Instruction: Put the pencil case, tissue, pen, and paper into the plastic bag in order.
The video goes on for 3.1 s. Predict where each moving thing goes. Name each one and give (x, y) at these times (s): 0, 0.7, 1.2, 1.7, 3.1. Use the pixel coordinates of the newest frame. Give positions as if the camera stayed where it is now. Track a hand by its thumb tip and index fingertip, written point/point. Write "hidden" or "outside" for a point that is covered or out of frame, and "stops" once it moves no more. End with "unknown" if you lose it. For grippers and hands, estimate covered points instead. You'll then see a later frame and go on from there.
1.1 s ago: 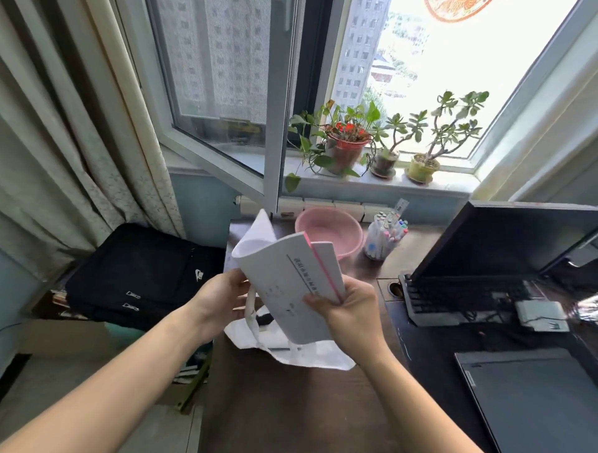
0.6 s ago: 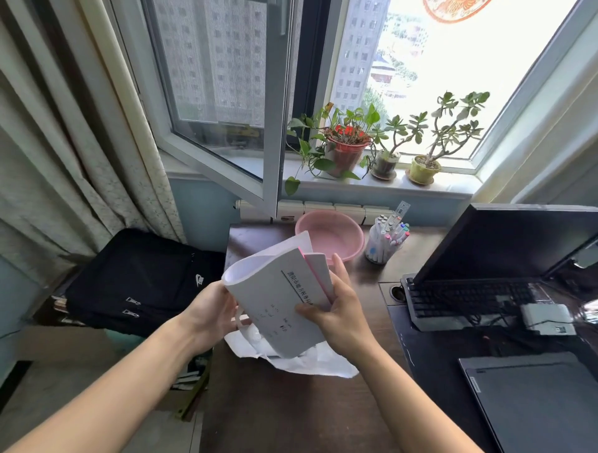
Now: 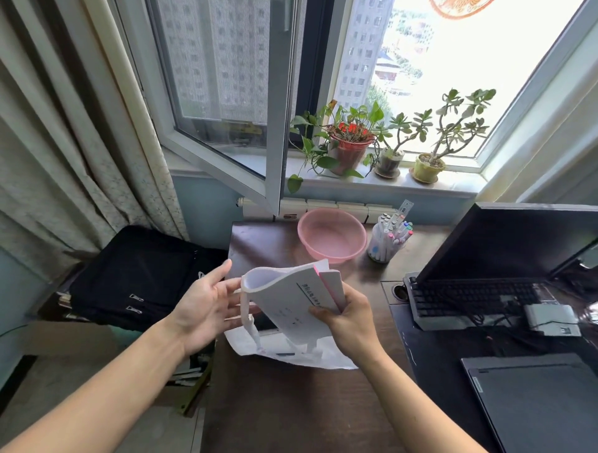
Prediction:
folded stack of white paper with pink edge: (294, 301) (272, 329) (279, 312) (289, 311) (319, 343)
white plastic bag: (286, 348) (290, 318) (279, 317) (289, 316) (319, 349)
left hand: (237, 264)/(269, 285) (267, 281)/(272, 288) (259, 270)/(270, 276) (262, 269)/(268, 272) (269, 302)/(277, 306)
right hand: (314, 311)/(312, 291) (296, 328)/(281, 319) (306, 346)/(302, 290) (337, 317)/(340, 310) (374, 306)/(379, 321)

